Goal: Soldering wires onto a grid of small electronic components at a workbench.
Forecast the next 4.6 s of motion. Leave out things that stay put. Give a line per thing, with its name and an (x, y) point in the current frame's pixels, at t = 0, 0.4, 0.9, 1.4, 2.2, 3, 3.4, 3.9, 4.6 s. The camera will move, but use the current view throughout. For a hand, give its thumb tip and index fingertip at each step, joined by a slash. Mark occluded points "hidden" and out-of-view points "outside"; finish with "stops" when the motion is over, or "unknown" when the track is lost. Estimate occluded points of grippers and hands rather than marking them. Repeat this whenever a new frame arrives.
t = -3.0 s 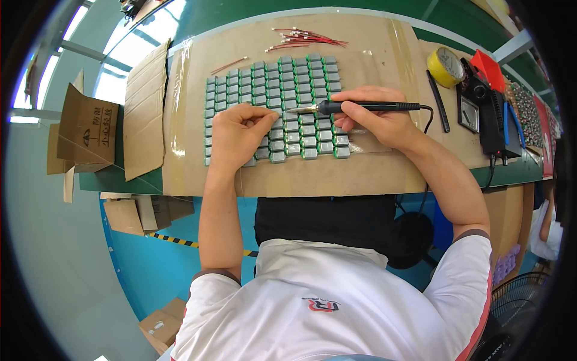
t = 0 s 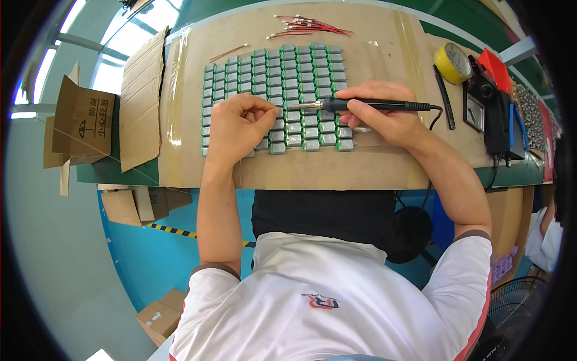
black soldering iron: hidden (358, 103) (369, 95) (361, 106) (360, 108) (361, 107) (361, 115) stops
thin silver solder wire: (240, 167) (240, 171) (227, 181) (239, 173) stops
left hand: (273, 112)/(271, 110) (276, 111)/(274, 107) (265, 92)/(254, 103) (267, 114)/(263, 114) (268, 114)/(265, 114) (270, 115)/(266, 115) (269, 121)/(265, 122) unknown

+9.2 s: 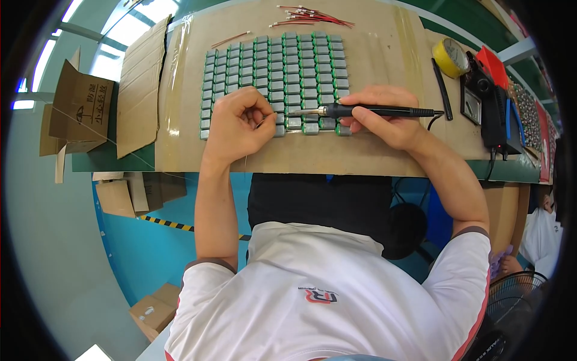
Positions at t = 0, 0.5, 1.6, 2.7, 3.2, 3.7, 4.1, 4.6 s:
thin silver solder wire: (246, 161) hidden (248, 162) (249, 163) (197, 181) (205, 179) stops
right hand: (357, 112)/(345, 104) (355, 113)/(344, 105) (357, 114)/(344, 106) (357, 115)/(344, 106) (359, 119)/(346, 109) (357, 123)/(346, 114) stops

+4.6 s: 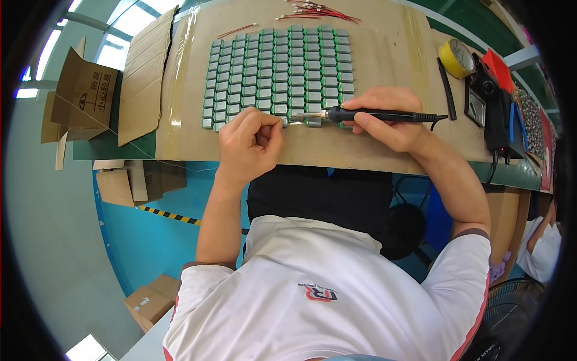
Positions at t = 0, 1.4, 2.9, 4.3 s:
black soldering iron: (363, 115) (366, 110) (375, 54) (360, 72)
left hand: (276, 123)/(274, 126) (279, 122)/(280, 124) (349, 125)/(348, 102) (82, 86)/(88, 74)
right hand: (361, 118)/(348, 107) (364, 114)/(350, 101) (364, 77)/(356, 54) (342, 82)/(343, 75)

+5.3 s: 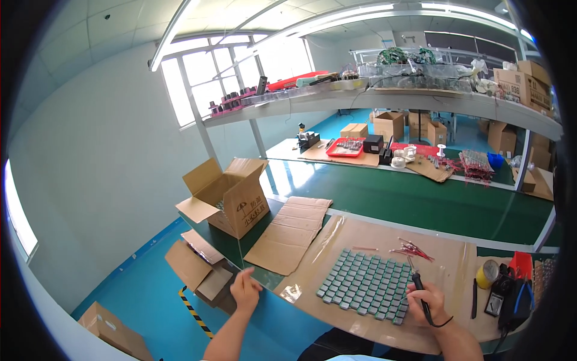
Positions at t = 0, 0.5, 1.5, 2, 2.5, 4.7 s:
black soldering iron: (421, 292) (405, 286) (423, 283) (428, 271) (442, 252) (430, 267)
thin silver solder wire: (241, 257) (306, 353) (403, 289) (409, 279) (394, 239) (388, 261)
left hand: (245, 273)/(254, 272) (253, 357)/outside (378, 269)/(381, 253) (404, 280)/(399, 280) (389, 239)/(384, 242) (383, 259)/(379, 259)
right hand: (409, 299)/(412, 295) (400, 298)/(400, 293) (412, 293)/(412, 287) (419, 282)/(419, 274) (443, 252)/(437, 245) (426, 264)/(422, 261)

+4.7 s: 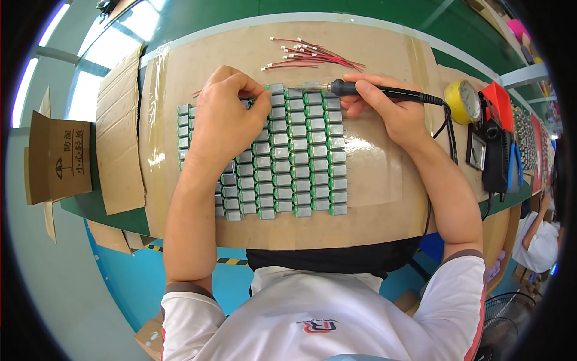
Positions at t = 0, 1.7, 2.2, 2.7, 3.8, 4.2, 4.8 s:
left hand: (263, 94)/(256, 96) (267, 100)/(259, 102) (267, 99)/(259, 101) (269, 101)/(263, 100) (263, 102)/(261, 102) (264, 106)/(260, 107) (265, 107)/(261, 108)
right hand: (360, 86)/(347, 77) (363, 96)/(348, 87) stops

